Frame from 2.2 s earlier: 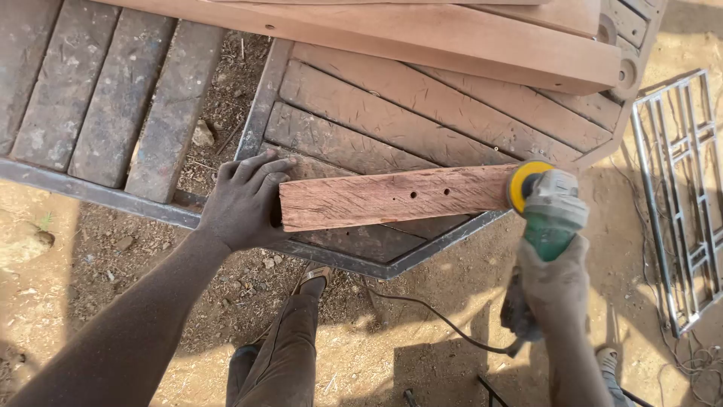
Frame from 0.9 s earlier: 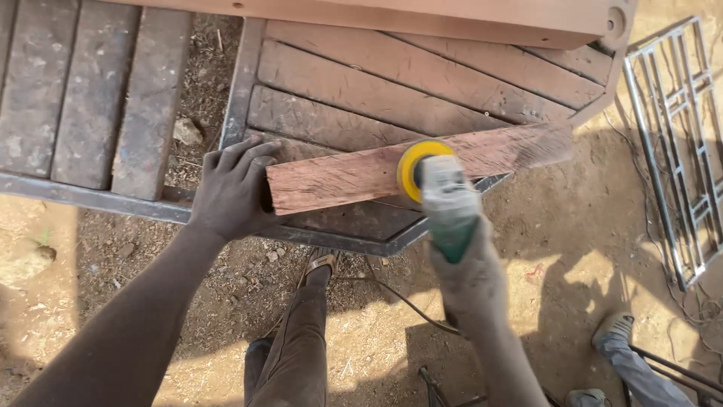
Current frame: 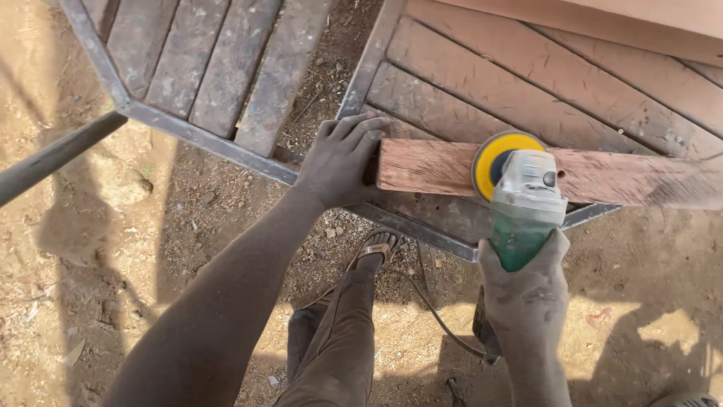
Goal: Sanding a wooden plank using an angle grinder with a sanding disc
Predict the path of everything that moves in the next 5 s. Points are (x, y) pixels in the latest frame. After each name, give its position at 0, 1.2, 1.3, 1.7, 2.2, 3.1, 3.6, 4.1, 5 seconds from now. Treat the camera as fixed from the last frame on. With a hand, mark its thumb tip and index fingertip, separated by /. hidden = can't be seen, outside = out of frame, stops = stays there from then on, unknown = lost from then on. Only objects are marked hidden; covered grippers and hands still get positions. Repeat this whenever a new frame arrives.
green angle grinder with yellow sanding disc: (522, 226) (462, 211) (443, 209) (626, 241) (503, 247) (624, 349) (654, 313) (626, 270) (721, 280)
short reddish wooden plank with drilled holes: (556, 175) (548, 174) (552, 173) (547, 174) (531, 175) (540, 174) (568, 171) (565, 171) (555, 175)
left hand: (389, 189)/(387, 127) (383, 182)/(387, 127) (385, 182)/(387, 130) (380, 182)/(385, 131) (376, 192)/(382, 127) (361, 153)/(382, 108) (543, 108)/(509, 119) (537, 115)/(509, 127) (523, 127)/(511, 134)
right hand: (482, 244)/(541, 237) (430, 237)/(496, 204) (419, 239)/(483, 194) (591, 260)/(651, 249) (484, 277)/(540, 235) (622, 356)/(587, 344) (630, 311)/(617, 300) (610, 291)/(634, 285) (691, 288)/outside

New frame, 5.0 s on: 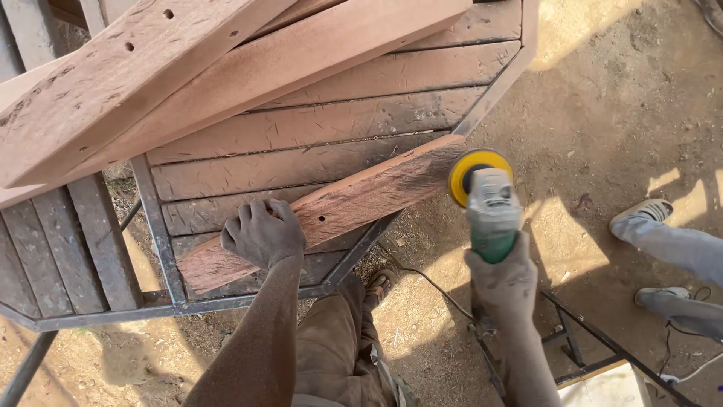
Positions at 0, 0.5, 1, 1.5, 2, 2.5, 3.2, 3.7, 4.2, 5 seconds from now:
green angle grinder with yellow sanding disc: (493, 232) (399, 261) (519, 217) (445, 230) (413, 237) (525, 196) (508, 190) (410, 238) (485, 228) (460, 235)
right hand: (468, 251)/(502, 235) (397, 298)/(420, 265) (492, 234)/(527, 230) (431, 263)/(460, 238) (406, 274)/(429, 243) (500, 220)/(540, 211) (489, 217)/(526, 195) (412, 272)/(432, 235) (463, 255)/(498, 233) (445, 262)/(475, 244)

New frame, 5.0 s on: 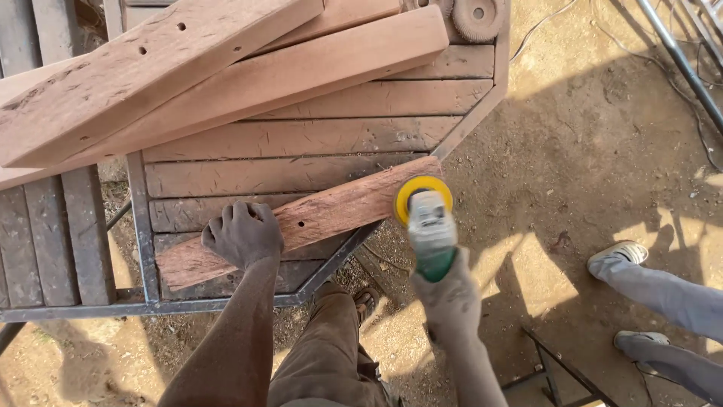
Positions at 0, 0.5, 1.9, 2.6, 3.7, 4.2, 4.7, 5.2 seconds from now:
green angle grinder with yellow sanding disc: (433, 249) (474, 233) (449, 240) (451, 253) (346, 260) (412, 242) (323, 240) (296, 268)
short reddish wooden plank with drilled holes: (303, 223) (303, 223) (302, 225) (304, 224) (294, 229) (292, 230) (285, 226) (280, 228)
left hand: (254, 207)/(254, 214) (254, 209)/(255, 215) (254, 211)/(254, 217) (253, 208)/(254, 216) (239, 212)/(245, 209) (162, 249)/(172, 262) (157, 249)/(173, 267) (155, 251)/(167, 269)
right hand: (417, 273)/(446, 258) (452, 253)/(489, 241) (431, 265)/(462, 249) (431, 275)/(460, 261) (344, 290)/(366, 256) (387, 259)/(428, 250) (308, 272)/(343, 244) (280, 299)/(311, 277)

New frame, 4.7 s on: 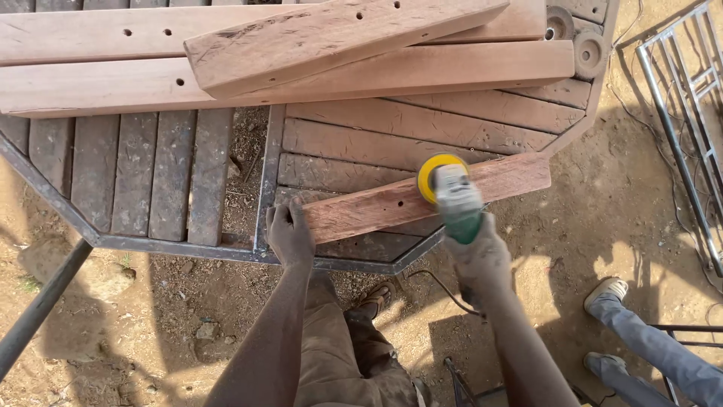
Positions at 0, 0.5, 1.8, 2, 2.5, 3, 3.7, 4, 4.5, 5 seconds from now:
green angle grinder with yellow sanding disc: (461, 215) (429, 236) (486, 248) (397, 252) (474, 232) (381, 241) (346, 266) (360, 268) (339, 247) (474, 237)
left hand: (299, 198)/(298, 220) (300, 199)/(297, 220) (302, 199)/(304, 223) (248, 215)/(283, 207) (242, 216)/(287, 203) (237, 216)/(288, 204) (239, 213)/(294, 203) (237, 213)/(292, 203) (238, 210)/(292, 202) (306, 220)/(288, 203)
right hand: (445, 240)/(476, 221) (412, 261)/(441, 246) (466, 263)/(493, 255) (390, 277)/(413, 252) (451, 245)/(487, 242) (367, 265)/(398, 244) (336, 293)/(364, 265) (345, 296)/(378, 271) (329, 273)/(359, 245) (446, 250)/(484, 248)

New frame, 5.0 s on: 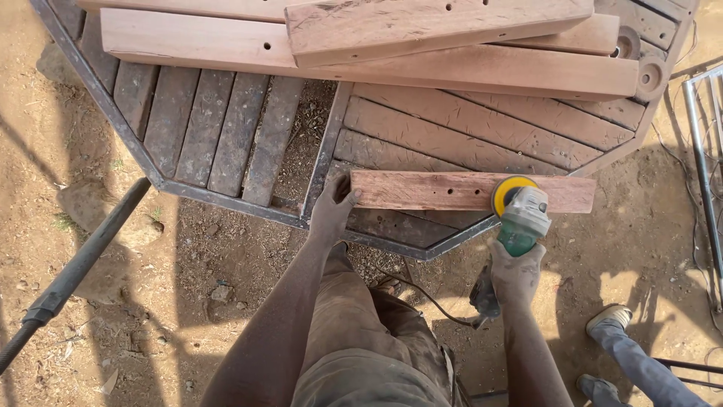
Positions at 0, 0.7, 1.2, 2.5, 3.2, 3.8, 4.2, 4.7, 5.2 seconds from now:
green angle grinder with yellow sanding disc: (517, 234) (533, 219) (630, 270) (520, 304) (466, 301) (440, 306) (507, 289) (400, 256) (497, 280)
short reddish wooden plank with drilled holes: (473, 191) (471, 191) (474, 193) (474, 226) (471, 227) (457, 229) stops
left hand: (363, 193)/(343, 177) (361, 193)/(347, 179) (385, 197)/(363, 157) (367, 242)/(358, 202) (353, 239)/(359, 196) (357, 230)/(357, 190) stops
right hand: (489, 243)/(525, 246) (515, 234)/(544, 227) (613, 262)/(619, 276) (500, 310)/(507, 302) (468, 318)/(444, 298) (417, 311)/(427, 305) (489, 287)/(496, 296) (380, 275)/(410, 270) (477, 277)/(500, 289)

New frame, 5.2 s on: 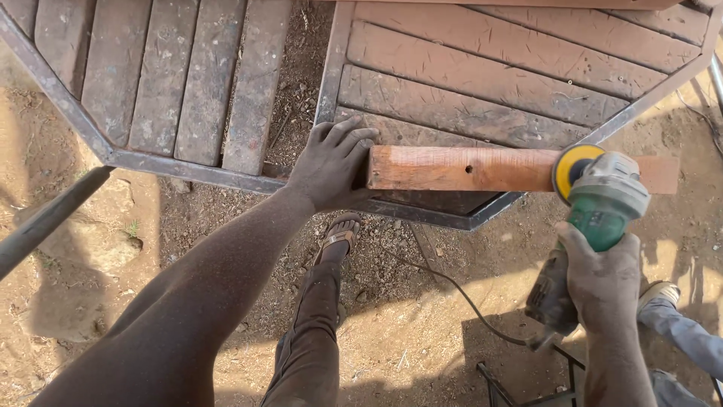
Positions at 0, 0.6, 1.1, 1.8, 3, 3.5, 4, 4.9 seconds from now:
green angle grinder with yellow sanding disc: (593, 226) (445, 201) (423, 203) (422, 226) (489, 245) (511, 227) (433, 223) (445, 227)
right hand: (563, 224)/(596, 240) (419, 218)/(466, 208) (402, 225)/(448, 204) (394, 251)/(440, 227) (458, 264)/(504, 260) (481, 247)/(527, 246) (406, 255)/(453, 227) (420, 260)/(469, 226)

